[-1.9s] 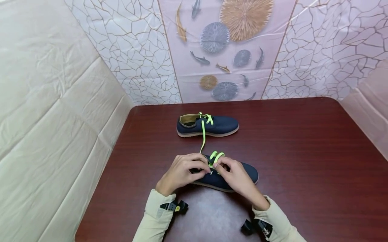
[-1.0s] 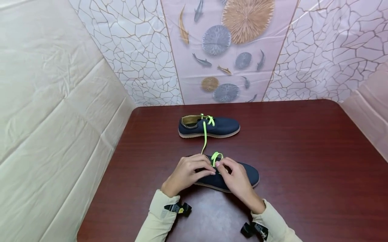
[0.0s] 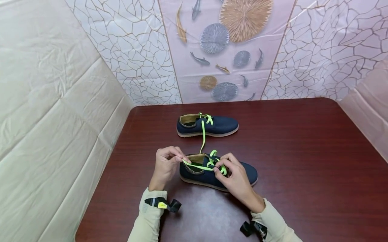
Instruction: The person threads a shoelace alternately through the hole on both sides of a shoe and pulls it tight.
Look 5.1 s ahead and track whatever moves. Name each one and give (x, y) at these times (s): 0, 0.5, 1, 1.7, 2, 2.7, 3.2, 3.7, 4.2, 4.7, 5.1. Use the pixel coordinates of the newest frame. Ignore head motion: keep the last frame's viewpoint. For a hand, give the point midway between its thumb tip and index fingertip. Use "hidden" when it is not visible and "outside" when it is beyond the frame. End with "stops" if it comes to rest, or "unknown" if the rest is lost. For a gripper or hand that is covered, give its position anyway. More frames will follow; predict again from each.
left hand: (186, 158) (172, 164) (176, 167) (172, 162) (176, 151) (208, 159) (208, 161) (208, 161) (209, 161) (209, 157) (216, 157)
right hand: (218, 168) (218, 168) (227, 159) (229, 159) (227, 163) (226, 162) (227, 163) (227, 161) (229, 163) stops

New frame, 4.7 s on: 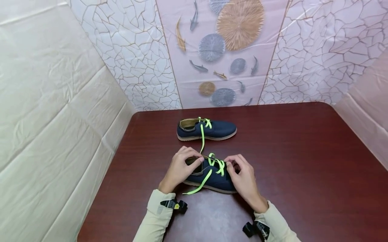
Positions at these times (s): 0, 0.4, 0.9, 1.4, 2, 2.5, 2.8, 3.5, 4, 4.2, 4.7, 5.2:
navy blue shoe: (216, 176) (217, 176) (217, 175) (217, 175) (218, 175) (218, 175) (218, 175) (218, 173) (218, 173) (217, 172) (217, 173) (213, 165)
left hand: (208, 159) (214, 158) (207, 153) (208, 166) (211, 163) (210, 160) (211, 161) (200, 154) (193, 158) (196, 162) (195, 170) (190, 167)
right hand: (230, 161) (228, 162) (236, 158) (226, 173) (228, 174) (227, 175) (229, 175) (233, 171) (253, 165) (251, 168) (251, 174) (247, 164)

